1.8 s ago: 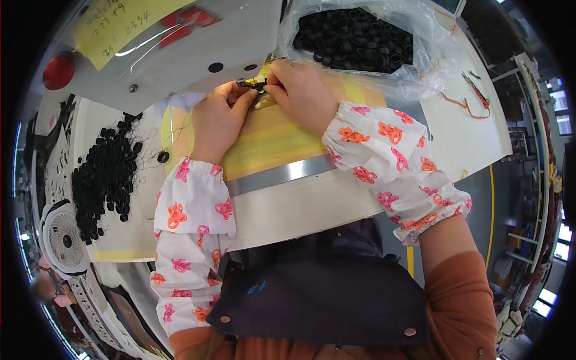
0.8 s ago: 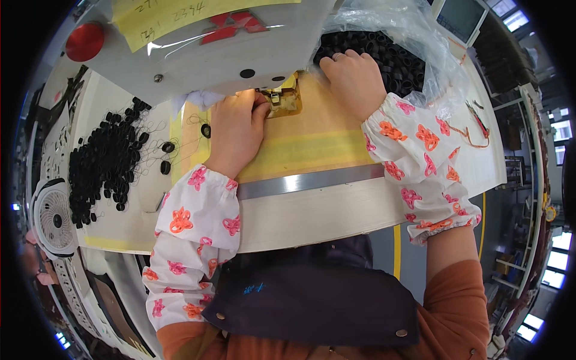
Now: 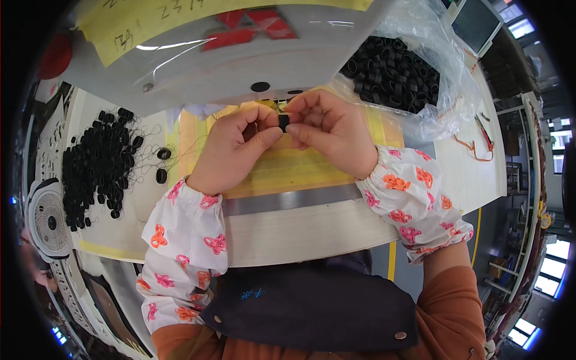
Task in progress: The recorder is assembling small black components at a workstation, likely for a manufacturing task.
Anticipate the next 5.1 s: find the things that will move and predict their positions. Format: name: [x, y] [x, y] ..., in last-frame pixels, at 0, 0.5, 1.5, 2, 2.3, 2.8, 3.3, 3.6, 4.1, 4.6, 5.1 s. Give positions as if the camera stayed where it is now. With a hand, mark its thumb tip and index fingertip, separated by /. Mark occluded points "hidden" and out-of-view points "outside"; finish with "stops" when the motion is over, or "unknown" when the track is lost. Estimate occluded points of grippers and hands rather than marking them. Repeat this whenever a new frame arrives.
small black elastic loop: [284, 121] [280, 138] hidden hidden [281, 113] [282, 102] [281, 103] [281, 102] [281, 108] [274, 101] [281, 106]
left hand: [277, 133]/[273, 127] [274, 141]/[269, 138] [282, 139]/[275, 133] [280, 135]/[273, 133] [276, 119]/[270, 114] [276, 108]/[265, 107] [272, 107]/[265, 106] [273, 106]/[265, 106] [272, 106]/[267, 105] [268, 104]/[259, 108] [264, 118]/[261, 114]
right hand: [297, 128]/[290, 112] [293, 144]/[296, 138] [289, 148]/[278, 134] [290, 140]/[286, 127] [291, 119]/[295, 109] [294, 104]/[299, 101] [293, 104]/[299, 100] [292, 102]/[298, 98] [294, 105]/[304, 104] [290, 101]/[298, 97] [290, 107]/[301, 103]

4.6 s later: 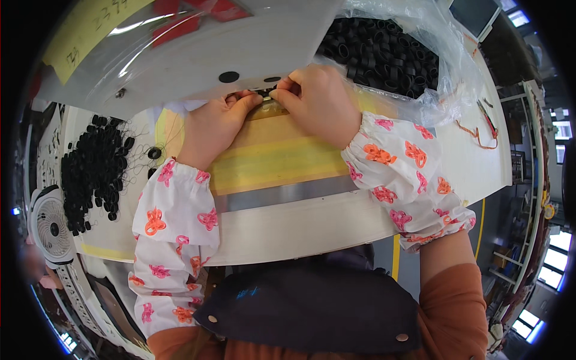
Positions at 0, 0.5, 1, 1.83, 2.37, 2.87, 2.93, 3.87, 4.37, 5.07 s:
small black elastic loop: hidden hidden hidden hidden hidden hidden hidden hidden [136, 188] [160, 151]
small black elastic loop: [265, 93] [271, 97] [278, 149] [272, 102] [274, 100] [274, 98] [275, 99] [274, 88] [201, 134] [212, 118]
left hand: [258, 96]/[250, 101] [254, 111]/[251, 107] [261, 111]/[263, 107] [266, 107]/[259, 106] [266, 101]/[254, 111] [263, 100]/[255, 103] [263, 101]/[256, 102] [260, 94]/[253, 99] [187, 141]/[179, 152] [259, 102]/[250, 94]
right hand: [281, 92]/[289, 88] [281, 98]/[293, 93] [273, 155]/[279, 142] [281, 103]/[285, 93] [288, 96]/[291, 95] [287, 94]/[293, 90] [287, 96]/[294, 91] [287, 92]/[294, 89] [328, 52]/[333, 47] [296, 101]/[292, 88]

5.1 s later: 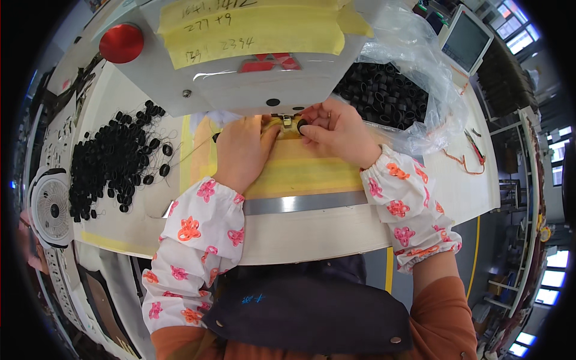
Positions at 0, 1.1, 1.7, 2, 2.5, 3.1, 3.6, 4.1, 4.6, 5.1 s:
small black elastic loop: [303, 127] [291, 140] [276, 144] [281, 138] [288, 128] [284, 119] stops
left hand: [274, 126]/[266, 118] [291, 148]/[287, 134] [290, 146]/[284, 142] [286, 149]/[280, 145] [284, 136]/[276, 129] [278, 122]/[271, 122] [277, 121]/[269, 121] [278, 120]/[269, 122] [275, 123]/[264, 125] [270, 121]/[258, 119]
right hand: [306, 128]/[303, 116] [300, 147]/[301, 136] [296, 151]/[288, 138] [294, 154]/[285, 141] [295, 137]/[299, 127] [297, 120]/[298, 117] [296, 120]/[300, 117] [299, 119]/[305, 119] [295, 121]/[302, 119] [293, 119]/[300, 117]

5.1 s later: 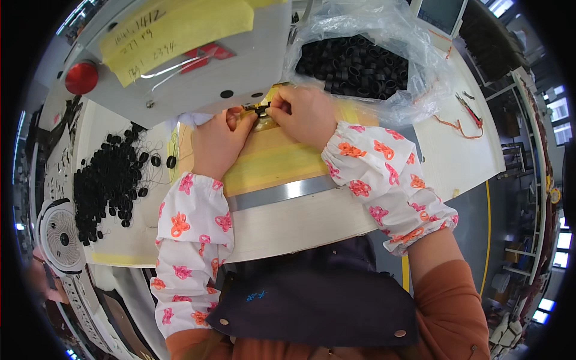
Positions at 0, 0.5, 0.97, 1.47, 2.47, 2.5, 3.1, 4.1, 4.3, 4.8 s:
small black elastic loop: [262, 111] [277, 127] [273, 119] [263, 115] [266, 115] [266, 115] [267, 112] [199, 150] [207, 142] hidden
left hand: [249, 116]/[239, 116] [260, 147]/[266, 140] [260, 132]/[260, 125] [258, 122]/[254, 119] [257, 117]/[250, 121] [257, 117]/[251, 122] [256, 117]/[251, 120] [188, 151]/[184, 162] [198, 139]/[194, 135] [254, 119]/[239, 116]
right hand: [272, 110]/[280, 107] [271, 134]/[273, 129] [272, 127]/[272, 121] [273, 117]/[278, 113] [279, 112]/[284, 110] [279, 112]/[283, 110] [275, 110]/[281, 108] [311, 78]/[314, 74] [315, 65]/[309, 57] [279, 121]/[270, 115]

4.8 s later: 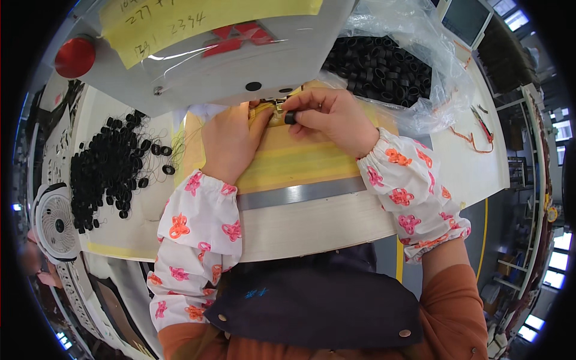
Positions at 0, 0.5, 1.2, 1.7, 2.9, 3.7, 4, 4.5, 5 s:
small black elastic loop: [291, 118] [290, 122] [289, 121] [286, 132] hidden [279, 106] [280, 104] [279, 104] [275, 105]
left hand: [269, 112]/[252, 107] [267, 117]/[264, 115] [284, 131]/[280, 123] [286, 142]/[278, 125] [274, 140]/[271, 136] [275, 113]/[266, 111] [274, 110]/[266, 110] [274, 108]/[264, 111] [269, 108]/[257, 113]
right hand: [297, 118]/[286, 110] [293, 125]/[291, 115] [293, 118]/[291, 120] [292, 131]/[286, 126] [282, 150]/[272, 135] [291, 110]/[294, 105] [292, 106]/[294, 100] stops

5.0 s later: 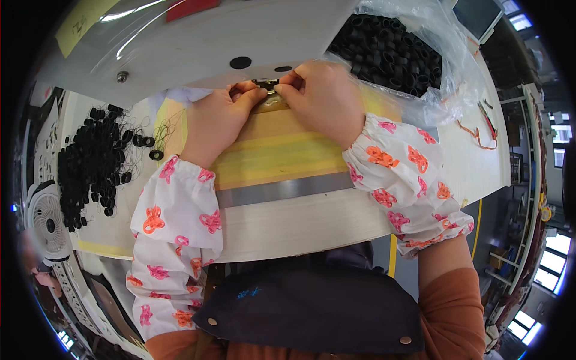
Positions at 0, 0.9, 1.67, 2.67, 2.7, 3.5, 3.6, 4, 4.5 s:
small black elastic loop: [269, 86] [267, 84] [279, 107] [275, 91] [276, 90] [276, 92] [276, 91] [276, 89] [273, 87]
left hand: [262, 90]/[249, 95] [253, 100]/[248, 91] [265, 109]/[264, 106] [268, 94]/[259, 100] [268, 92]/[260, 98] [267, 93]/[256, 91] [268, 93]/[256, 93] [265, 93]/[258, 97] [263, 91]/[254, 95]
right hand: [286, 85]/[293, 82] [276, 84]/[286, 78] [281, 119]/[280, 114] [292, 89]/[296, 86] [291, 88]/[295, 85] [291, 90]/[298, 87] [291, 90]/[298, 86] [290, 89]/[301, 86] [285, 87]/[296, 83]

